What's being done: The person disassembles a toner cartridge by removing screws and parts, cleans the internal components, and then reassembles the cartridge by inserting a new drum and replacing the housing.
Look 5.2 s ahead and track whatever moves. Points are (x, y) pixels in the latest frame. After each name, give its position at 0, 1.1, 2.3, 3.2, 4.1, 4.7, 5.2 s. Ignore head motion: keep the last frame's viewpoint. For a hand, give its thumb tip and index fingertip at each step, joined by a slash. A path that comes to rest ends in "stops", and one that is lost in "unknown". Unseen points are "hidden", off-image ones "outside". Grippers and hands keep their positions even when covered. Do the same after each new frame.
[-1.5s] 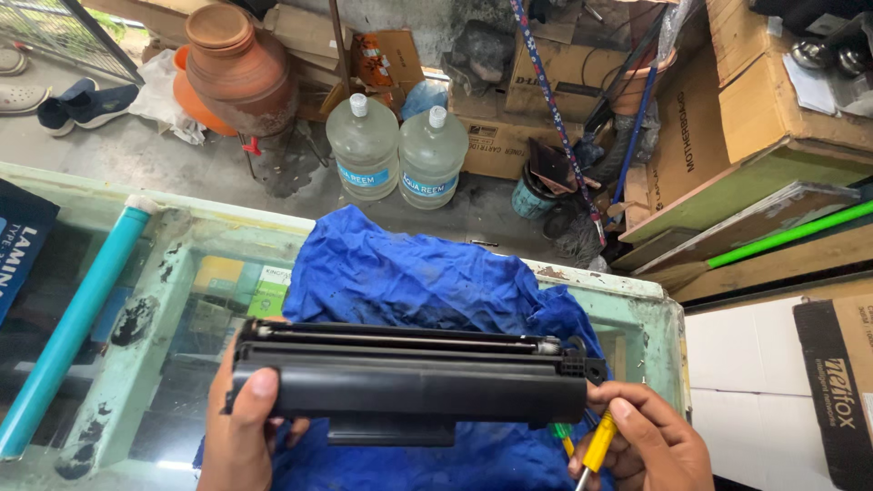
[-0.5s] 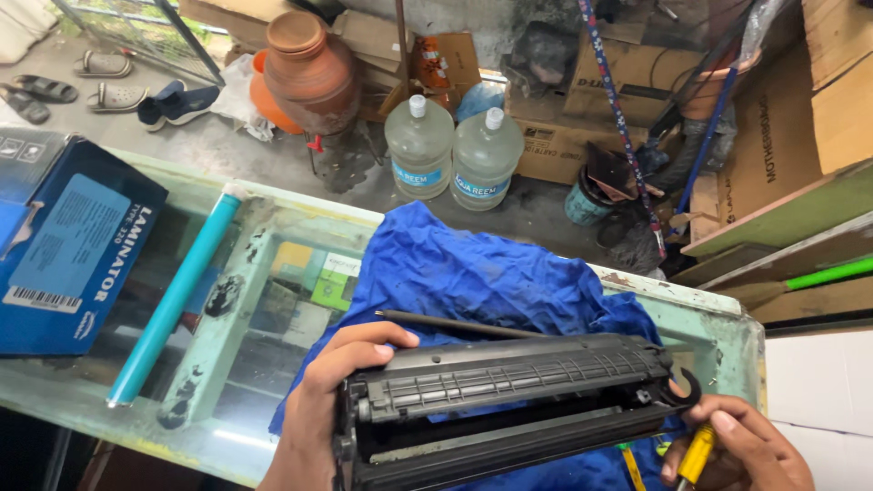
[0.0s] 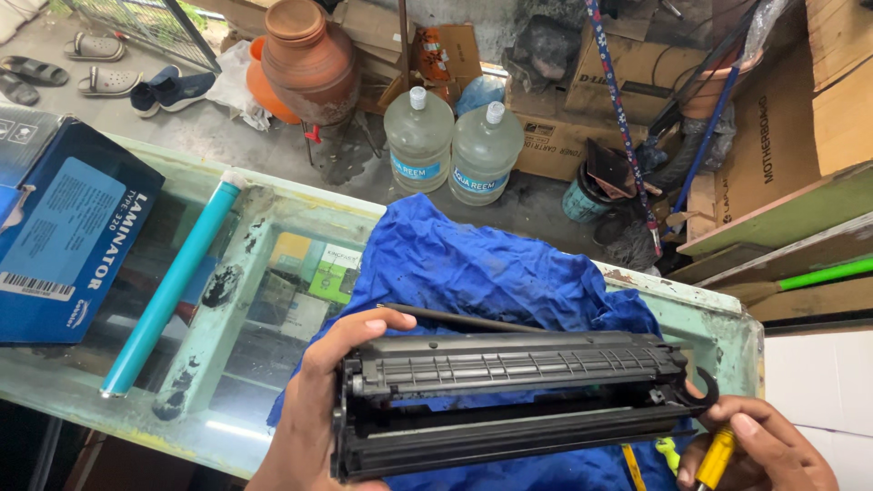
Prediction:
black toner cartridge: (516, 402) (537, 408) (508, 412) (493, 393) (505, 397) (444, 374) (414, 323)
small yellow screwdriver: (715, 461) (740, 464) (717, 463) (714, 459) (716, 450) (735, 456) (572, 472)
left hand: outside/(372, 319) (419, 446)/(387, 364) (400, 461)/(370, 351) (350, 470)/(357, 309) (371, 487)/(375, 319) (284, 374)/(325, 317) (255, 347)/(315, 318)
right hand: (744, 421)/(711, 411) (777, 421)/(748, 416) (749, 419)/(723, 417) (742, 414)/(713, 405) (748, 411)/(717, 403) (773, 418)/(745, 403) (564, 478)/(556, 450)

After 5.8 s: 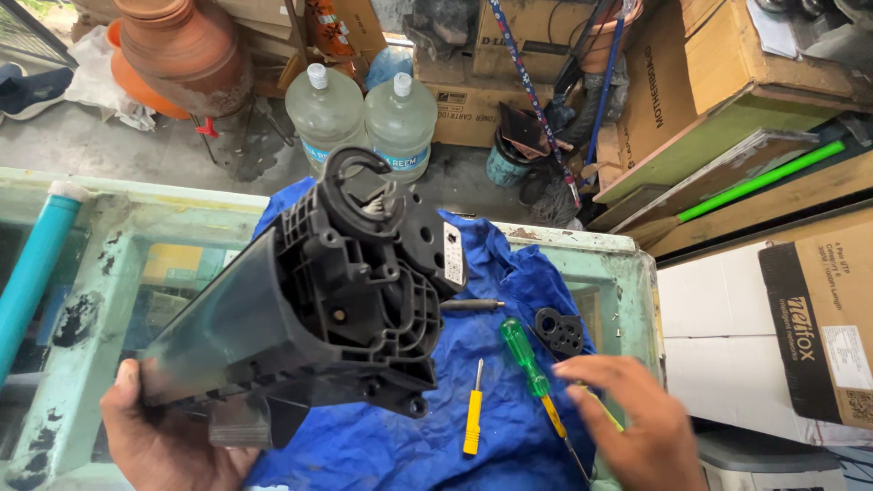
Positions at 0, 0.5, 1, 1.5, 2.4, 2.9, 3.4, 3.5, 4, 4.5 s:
black toner cartridge: (300, 311) (314, 344) (311, 340) (354, 394) (362, 407) (361, 407) (367, 408) (368, 407) (387, 409) (396, 409)
long screwdriver with lime-green handle: (584, 391) (585, 394) (626, 385) (700, 437) (780, 456) (784, 452) (789, 448) (755, 424) (591, 403) (633, 424)
left hand: (119, 365)/(195, 322) (130, 366)/(204, 330) (124, 370)/(198, 327) (182, 385)/(232, 354) (202, 381)/(242, 369) (202, 377)/(238, 361) (213, 375)/(272, 355) (208, 375)/(279, 350) (205, 381)/(254, 356) (209, 380)/(260, 358)
right hand: (564, 401)/(560, 378) (588, 397)/(596, 366) (623, 399)/(630, 374) (699, 433)/(714, 393) (701, 432)/(704, 393) (686, 434)/(680, 400) (636, 419)/(622, 392) (622, 416)/(607, 391) (574, 418)/(559, 371) (623, 414)/(611, 375)

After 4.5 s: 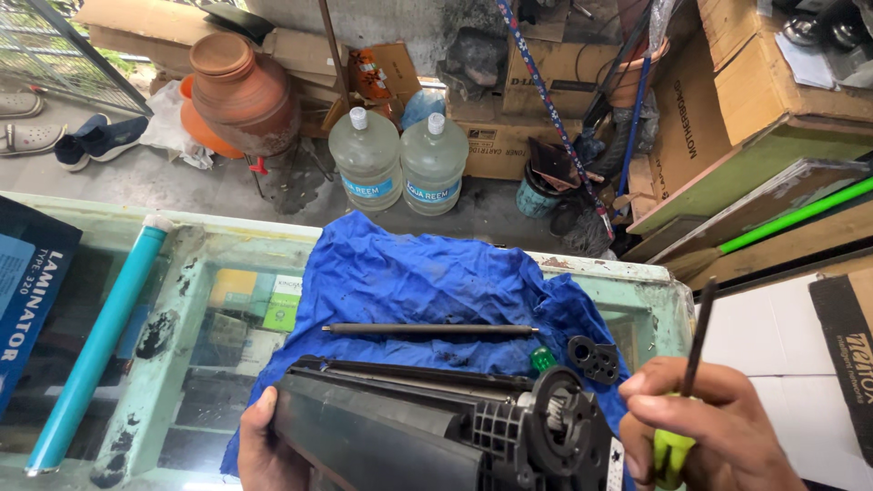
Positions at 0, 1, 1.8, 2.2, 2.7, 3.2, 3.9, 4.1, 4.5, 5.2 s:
black toner cartridge: (434, 430) (376, 436) (408, 434) (409, 400) (404, 405) (397, 416) (401, 421) (402, 419) (405, 422) (463, 393)
long screwdriver with lime-green handle: (674, 439) (623, 447) (619, 435) (577, 294) (565, 303) (525, 338) (515, 348) (516, 349) (520, 350) (602, 294)
left hand: (262, 397)/(307, 377) (238, 400)/(319, 374) (263, 393)/(339, 370) (224, 421)/(287, 355) (197, 407)/(273, 306) (238, 375)/(303, 313) (248, 378)/(314, 317) (248, 376)/(316, 317) (252, 377)/(325, 318) (275, 399)/(328, 329)
right hand: (663, 430)/(649, 391) (594, 489)/(589, 468) (598, 476)/(593, 459) (588, 427)/(584, 357) (564, 389)/(542, 339) (500, 467)/(513, 371) (485, 469)/(502, 384) (484, 472)/(502, 382) (489, 463)/(508, 387) (629, 448)/(604, 350)

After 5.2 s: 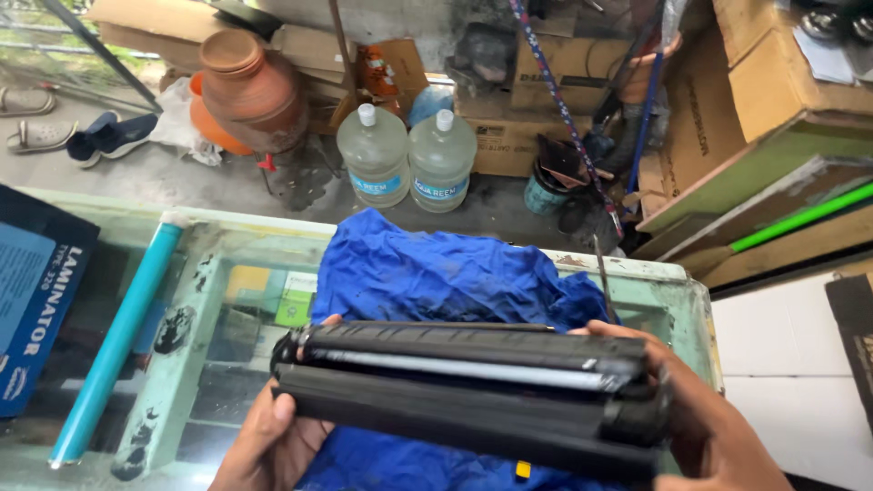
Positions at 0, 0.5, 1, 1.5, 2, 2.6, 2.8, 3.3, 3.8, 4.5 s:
black toner cartridge: (467, 390) (476, 391) (470, 388) (436, 397) (338, 476) outside outside outside outside outside
long screwdriver with lime-green handle: (604, 289) (593, 312) (590, 319) (585, 443) (574, 398) (575, 402) (578, 404) (586, 405) (603, 418) (597, 390)
left hand: (278, 400)/(329, 328) (310, 439)/(312, 327) (328, 446)/(318, 318) outside/(288, 335) outside/(276, 375) outside/(315, 399) outside/(314, 403) outside/(305, 412) outside/(351, 436) outside/(453, 461)
right hand: (634, 442)/(606, 345) (655, 456)/(606, 362) (644, 454)/(600, 361) (609, 433)/(589, 363) (603, 425)/(565, 370) (597, 415)/(568, 382) (597, 411)/(570, 384) (600, 399)/(583, 391) (601, 401)/(590, 397) (604, 398)/(591, 395)

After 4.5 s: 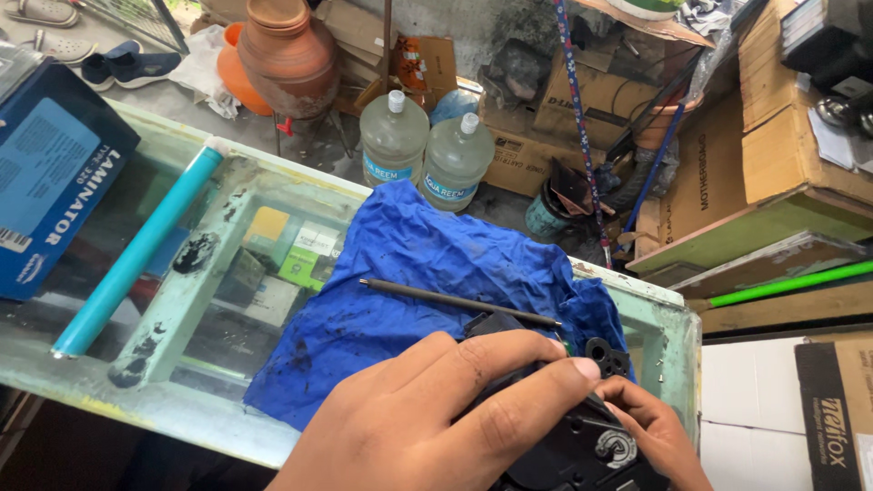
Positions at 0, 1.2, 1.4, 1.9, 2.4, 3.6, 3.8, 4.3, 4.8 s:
black toner cartridge: (552, 430) (544, 417) (541, 415) (525, 409) (509, 403) (409, 287) (392, 303) (415, 344) (435, 366)
long screwdriver with lime-green handle: (600, 400) hidden hidden hidden hidden (580, 392) (602, 387) (647, 470) hidden
left hand: (507, 434)/(580, 369) (490, 405)/(527, 333) (486, 407)/(524, 334) (476, 405)/(509, 328) (448, 392)/(483, 308) (387, 319)/(332, 199) (242, 250)/(283, 231) (259, 256)/(333, 249) (279, 273)/(353, 273)
right hand: (606, 408)/(593, 404) (603, 410)/(591, 407) (602, 408)/(593, 409) (601, 409)/(590, 407) (597, 422)/(589, 403) (570, 414)/(572, 352) (590, 415)/(604, 348) (589, 460)/(630, 438) outside/(638, 468)

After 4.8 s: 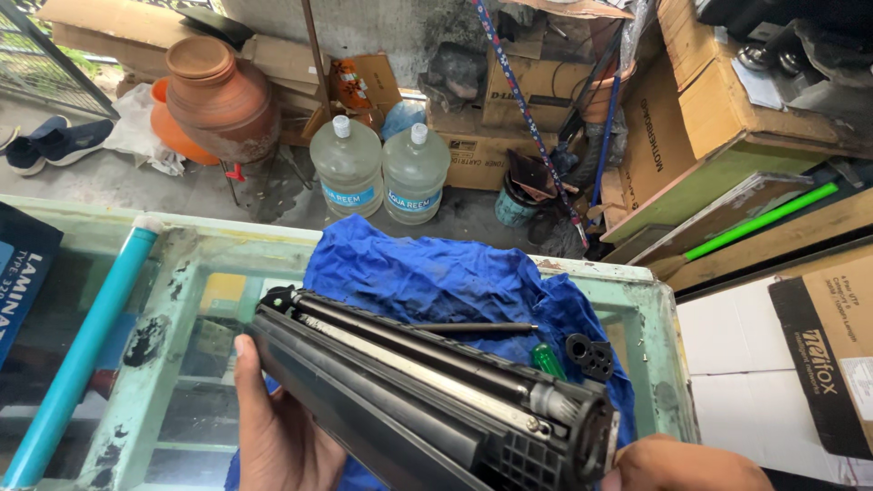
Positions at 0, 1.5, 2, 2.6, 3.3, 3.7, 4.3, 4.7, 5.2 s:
black toner cartridge: (423, 402) (392, 407) (405, 403) (405, 393) (379, 384) (373, 382) (306, 407) (326, 415) (315, 409)
long screwdriver with lime-green handle: hidden hidden hidden (560, 477) (570, 463) (554, 433) (522, 425) (535, 447) (657, 411)
left hand: (238, 346)/(320, 325) (276, 340)/(345, 321) (270, 348)/(338, 324) (247, 356)/(328, 331) (201, 355)/(271, 318) (205, 361)/(269, 324) (162, 406)/(154, 362) (200, 441)/(198, 384) (203, 429)/(201, 373)

